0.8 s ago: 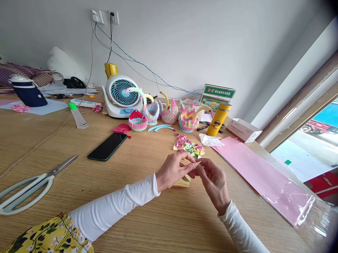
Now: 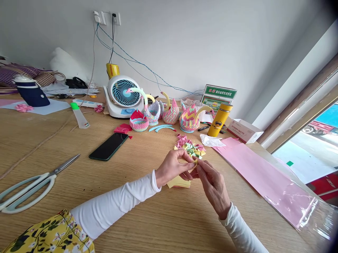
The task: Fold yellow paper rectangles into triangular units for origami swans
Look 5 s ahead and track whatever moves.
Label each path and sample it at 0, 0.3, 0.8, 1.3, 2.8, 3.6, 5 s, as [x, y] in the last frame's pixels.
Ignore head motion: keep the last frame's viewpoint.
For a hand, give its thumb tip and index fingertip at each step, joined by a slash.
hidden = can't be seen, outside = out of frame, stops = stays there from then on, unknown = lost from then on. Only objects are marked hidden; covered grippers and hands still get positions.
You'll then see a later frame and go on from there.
folded yellow paper triangle unit: [195, 163] [196, 166] [198, 168] [200, 170] [204, 166] [206, 168] [202, 167]
left hand: [200, 165]/[191, 163] [200, 162]/[197, 163] [203, 165]/[197, 165] [202, 164]/[199, 167] [203, 169]/[204, 169] [208, 171]/[206, 173] [207, 169]/[203, 173]
right hand: [198, 167]/[191, 159] [200, 166]/[194, 157] [204, 164]/[198, 157] [204, 166]/[199, 164] [208, 165]/[205, 161] [209, 167]/[206, 163] [205, 167]/[203, 160]

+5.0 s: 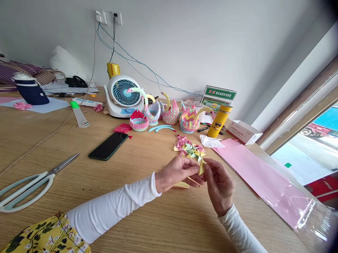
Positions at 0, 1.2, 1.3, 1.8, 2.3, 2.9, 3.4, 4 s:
folded yellow paper triangle unit: [202, 167] [200, 163] [199, 164] [195, 168] [184, 178] [205, 174] [202, 174] hidden
left hand: [207, 170]/[203, 173] [204, 171]/[199, 168] [204, 170]/[199, 168] [197, 171]/[194, 171] [185, 181]/[182, 180] [184, 187]/[189, 176] [177, 179]/[186, 178] [177, 179]/[185, 179]
right hand: [205, 167]/[203, 161] [203, 168]/[204, 162] [202, 168]/[203, 161] [200, 172]/[199, 174] [187, 179]/[185, 181] [207, 176]/[205, 177] [205, 180]/[201, 182] [209, 184]/[194, 167]

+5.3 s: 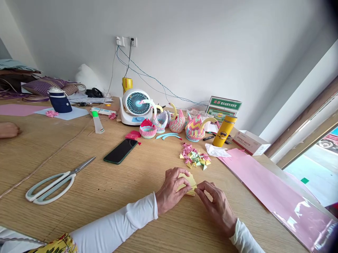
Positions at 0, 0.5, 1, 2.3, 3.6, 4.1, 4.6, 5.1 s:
folded yellow paper triangle unit: [194, 188] [194, 188] hidden [193, 192] [193, 193] [190, 204] hidden hidden
left hand: [191, 188]/[190, 189] [191, 189]/[190, 189] [195, 197]/[194, 191] [191, 192]/[190, 193] [191, 193]/[191, 193] [183, 178]/[187, 181] [184, 182]/[181, 172] [183, 185]/[177, 173]
right hand: [198, 190]/[198, 197] [197, 191]/[197, 196] [195, 195]/[195, 199] [198, 192]/[197, 197] [194, 196]/[195, 200] [195, 207]/[198, 213] [198, 182]/[195, 181] [197, 188]/[191, 181]

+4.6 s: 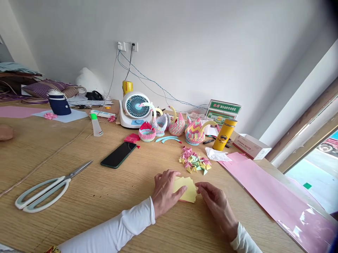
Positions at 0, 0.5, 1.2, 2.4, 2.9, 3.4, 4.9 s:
yellow paper rectangle: [185, 188] [185, 188] [184, 179] [206, 177] [200, 179] [202, 182] [198, 185]
left hand: [184, 187]/[181, 177] [183, 190]/[177, 178] [185, 179]/[180, 181] [180, 180]/[177, 186] [195, 177]/[193, 178] [198, 181]/[195, 186] [197, 180]/[198, 182]
right hand: [199, 187]/[195, 187] [198, 193]/[191, 186] [201, 188]/[194, 185] [216, 177]/[213, 180] [209, 179]/[208, 180] [208, 184]/[208, 187] [204, 190]/[201, 188]

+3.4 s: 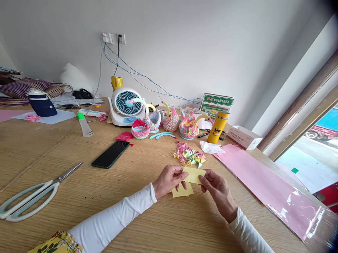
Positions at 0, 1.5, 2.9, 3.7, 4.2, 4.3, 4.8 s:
left hand: [191, 175]/[188, 180] [189, 174]/[191, 176] [194, 178]/[195, 176] [193, 180]/[194, 185] [194, 183]/[193, 189] stops
right hand: [200, 177]/[200, 180] [197, 183]/[194, 181] [198, 179]/[196, 177] [197, 181]/[198, 173] [198, 179]/[197, 171] [197, 178]/[196, 178] [196, 179]/[197, 185]

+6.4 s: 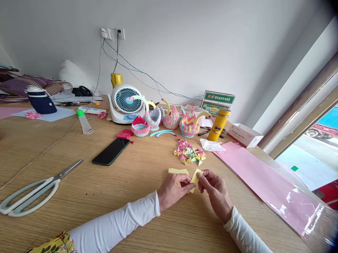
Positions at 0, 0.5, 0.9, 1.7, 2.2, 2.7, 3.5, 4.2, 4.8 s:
yellow paper rectangle: [195, 179] [194, 181] [192, 175] [192, 177] [194, 182] [190, 175] [188, 184] [195, 181] [193, 178]
left hand: [195, 186]/[193, 191] [196, 180]/[195, 185] [192, 174]/[192, 179] [193, 175]/[192, 181] [196, 181]/[192, 186] [191, 174]/[190, 180] [187, 163]/[186, 169] [196, 181]/[191, 184] [194, 177]/[192, 177]
right hand: [198, 175]/[198, 181] [198, 175]/[197, 181] [194, 179]/[194, 188] [195, 178]/[195, 187] [199, 174]/[199, 181] [191, 180]/[194, 190] [190, 186]/[195, 197] [204, 171]/[202, 180] [196, 177]/[194, 178]

